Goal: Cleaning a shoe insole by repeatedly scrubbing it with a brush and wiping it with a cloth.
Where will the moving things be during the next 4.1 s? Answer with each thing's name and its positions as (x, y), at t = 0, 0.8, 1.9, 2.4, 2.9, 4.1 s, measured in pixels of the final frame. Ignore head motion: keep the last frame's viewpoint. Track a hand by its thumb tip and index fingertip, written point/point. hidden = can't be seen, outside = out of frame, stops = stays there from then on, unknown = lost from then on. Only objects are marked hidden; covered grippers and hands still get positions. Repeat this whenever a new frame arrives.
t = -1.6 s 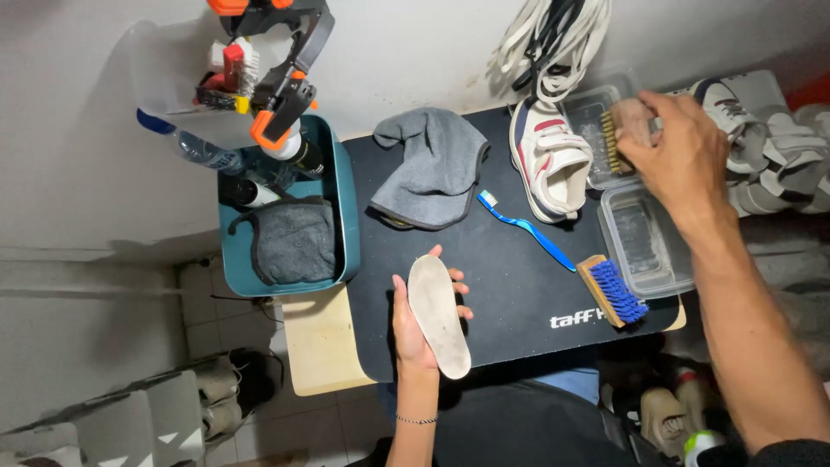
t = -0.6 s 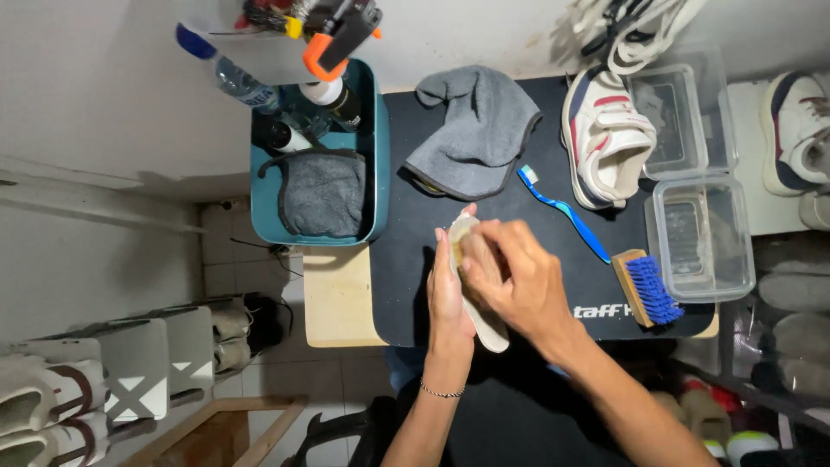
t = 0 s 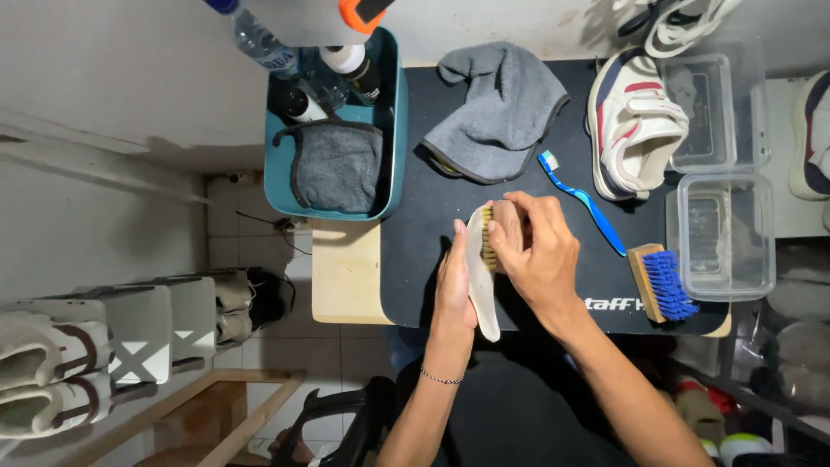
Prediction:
white shoe insole: (480, 272) (472, 257) (464, 267) (462, 263) (466, 258) (465, 256)
wooden brush with yellow bristles: (501, 236) (491, 249) (466, 313) (475, 314) (476, 306) (474, 226)
left hand: (460, 217)/(481, 206) (447, 215)/(471, 183) (429, 216)/(468, 191) (431, 216)/(463, 188) (441, 212)/(469, 182) (442, 215)/(463, 185)
right hand: (491, 225)/(509, 196) (482, 230)/(496, 206) (454, 302)/(468, 278) (459, 302)/(479, 282) (462, 291)/(484, 272) (471, 200)/(488, 185)

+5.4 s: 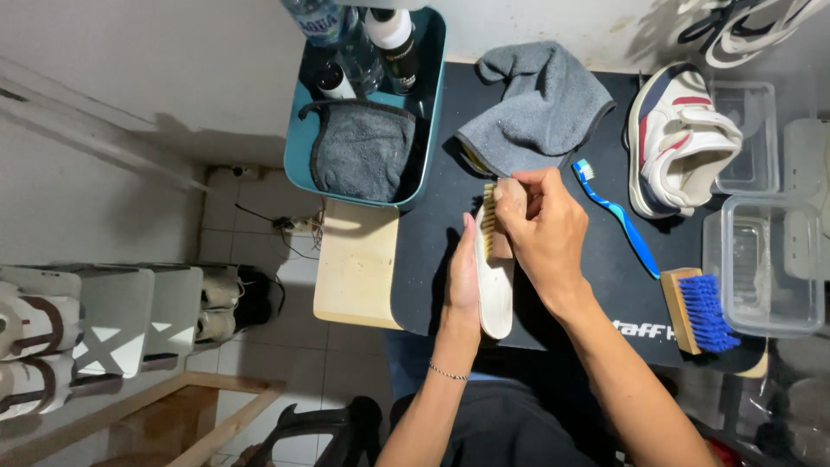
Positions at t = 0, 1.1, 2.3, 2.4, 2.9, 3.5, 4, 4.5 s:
white shoe insole: (493, 269) (494, 272) (488, 221) (499, 227) (504, 225) (501, 227) (502, 224) (484, 220)
wooden brush with yellow bristles: (501, 222) (495, 277) (491, 294) (507, 255) (531, 233) (522, 250) (501, 287) (498, 290)
left hand: (470, 213)/(506, 192) (469, 212)/(509, 190) (480, 216)/(520, 191) (493, 234)/(511, 220) (491, 228)/(516, 213) (492, 226)/(516, 215) (493, 222)/(528, 207) (479, 225)/(491, 187)
right hand: (498, 192)/(518, 178) (479, 256)/(496, 241) (483, 269)/(502, 254) (505, 225)/(523, 215) (532, 203)/(552, 192) (524, 221)/(544, 212) (492, 258)/(516, 250) (491, 265)/(512, 254)

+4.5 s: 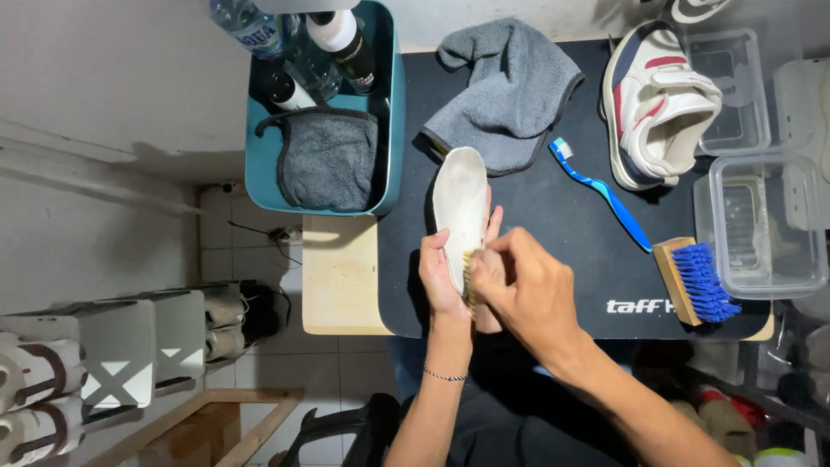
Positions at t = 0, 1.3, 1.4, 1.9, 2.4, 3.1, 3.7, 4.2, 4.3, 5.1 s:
white shoe insole: (460, 218) (480, 221) (478, 223) (493, 250) (495, 274) (476, 275) (473, 292) (470, 322) (473, 320) (481, 329)
wooden brush with yellow bristles: (482, 289) (478, 291) (486, 244) (523, 282) (520, 255) (492, 248) (484, 286) (495, 270) (497, 265) (504, 270)
left hand: (454, 225)/(464, 182) (458, 211)/(509, 200) (461, 216)/(492, 199) (481, 226)/(505, 221) (475, 218)/(516, 182) (468, 228)/(495, 193) (463, 224)/(491, 185) (453, 230)/(481, 180) (439, 224)/(467, 175) (415, 212)/(464, 173)
right hand: (471, 264)/(493, 250) (465, 262)/(482, 247) (481, 205)/(496, 200) (514, 253)/(519, 229) (525, 222)/(537, 204) (488, 218)/(509, 208) (471, 258)/(492, 242) (490, 245)/(509, 228) (495, 242)/(517, 223) (479, 268)/(506, 221)

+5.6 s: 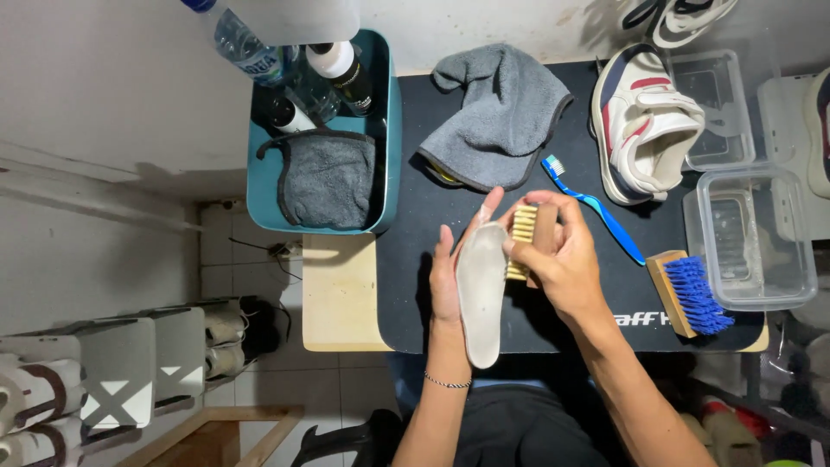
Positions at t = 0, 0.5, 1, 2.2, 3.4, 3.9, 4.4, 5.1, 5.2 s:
white shoe insole: (481, 293) (494, 277) (494, 277) (490, 282) (490, 276) (495, 278) (517, 285) (514, 282) (510, 285)
wooden brush with yellow bristles: (533, 244) (774, 207) (791, 189) (800, 80) (498, 276) (516, 267) (540, 253) (538, 272) (531, 297)
left hand: (443, 225)/(498, 190) (485, 239)/(512, 198) (485, 238)/(511, 198) (471, 236)/(498, 203) (469, 231)/(491, 197) (495, 233)/(489, 211) (514, 254)/(532, 227) (507, 249)/(524, 241) (511, 245)/(534, 231)
right hand: (507, 249)/(532, 198) (820, 187)/(798, 140) (791, 178)/outside (802, 75)/outside (489, 273)/(503, 241) (505, 253)/(521, 225) (527, 233)/(547, 206) (523, 254)/(540, 230) (517, 284)/(531, 257)

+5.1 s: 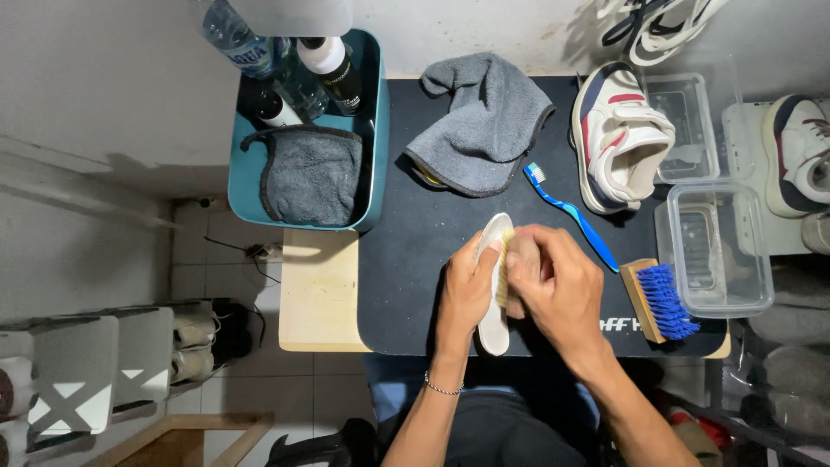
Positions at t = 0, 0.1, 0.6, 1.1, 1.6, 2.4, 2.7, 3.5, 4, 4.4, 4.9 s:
wooden brush with yellow bristles: (516, 274) (509, 298) (512, 293) (509, 277) (512, 259) (571, 229) (528, 251) (484, 270) (500, 233) (500, 253) (495, 239)
left hand: (488, 251)/(504, 244) (491, 247)/(514, 234) (492, 244)/(514, 233) (488, 251)/(509, 232) (490, 245)/(511, 231) (503, 256)/(515, 218) (498, 239)/(526, 226) (476, 227)/(496, 229) (489, 240)/(497, 210) (485, 236)/(495, 214) (478, 239)/(491, 227)
right hand: (503, 255)/(519, 232) (496, 285)/(510, 259) (505, 276)/(521, 252) (494, 260)/(515, 242) (503, 234)/(520, 215) (593, 197)/(579, 180) (537, 232)/(549, 209) (476, 246)/(488, 223) (498, 210)/(510, 190) (495, 229)/(509, 209) (494, 218)/(513, 199)

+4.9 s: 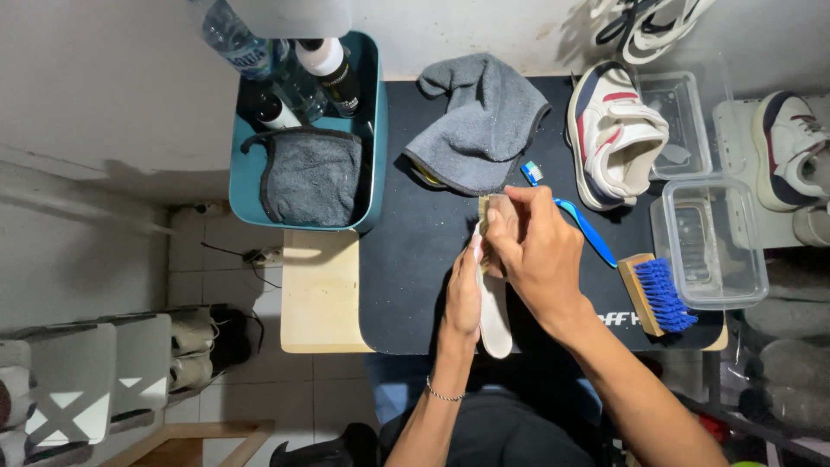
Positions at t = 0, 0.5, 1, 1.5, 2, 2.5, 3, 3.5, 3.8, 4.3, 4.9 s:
white shoe insole: (492, 289) (484, 289) (479, 292) (488, 280) (494, 282) (489, 283) (481, 274) (475, 283) (473, 285) (474, 283) (478, 281)
wooden brush with yellow bristles: (497, 235) (485, 229) (473, 249) (494, 245) (512, 250) (504, 263) (521, 322) (557, 301) (538, 303) (544, 292) (472, 279)
left hand: (480, 236)/(492, 224) (465, 239)/(481, 228) (455, 228)/(483, 225) (472, 235)/(477, 234) (493, 246)/(504, 229) (483, 238)/(502, 216) (464, 230)/(488, 201) (435, 226)/(481, 201) (441, 224)/(481, 192) (448, 226)/(486, 203) (453, 214)/(468, 202)
right hand: (495, 214)/(513, 195) (485, 205)/(502, 187) (464, 227)/(480, 206) (487, 225)/(504, 203) (505, 228)/(521, 207) (497, 240)/(515, 228) (516, 303)/(521, 285) (577, 278)/(575, 257) (557, 274)/(543, 259) (549, 286)/(557, 247) (455, 260)/(473, 231)

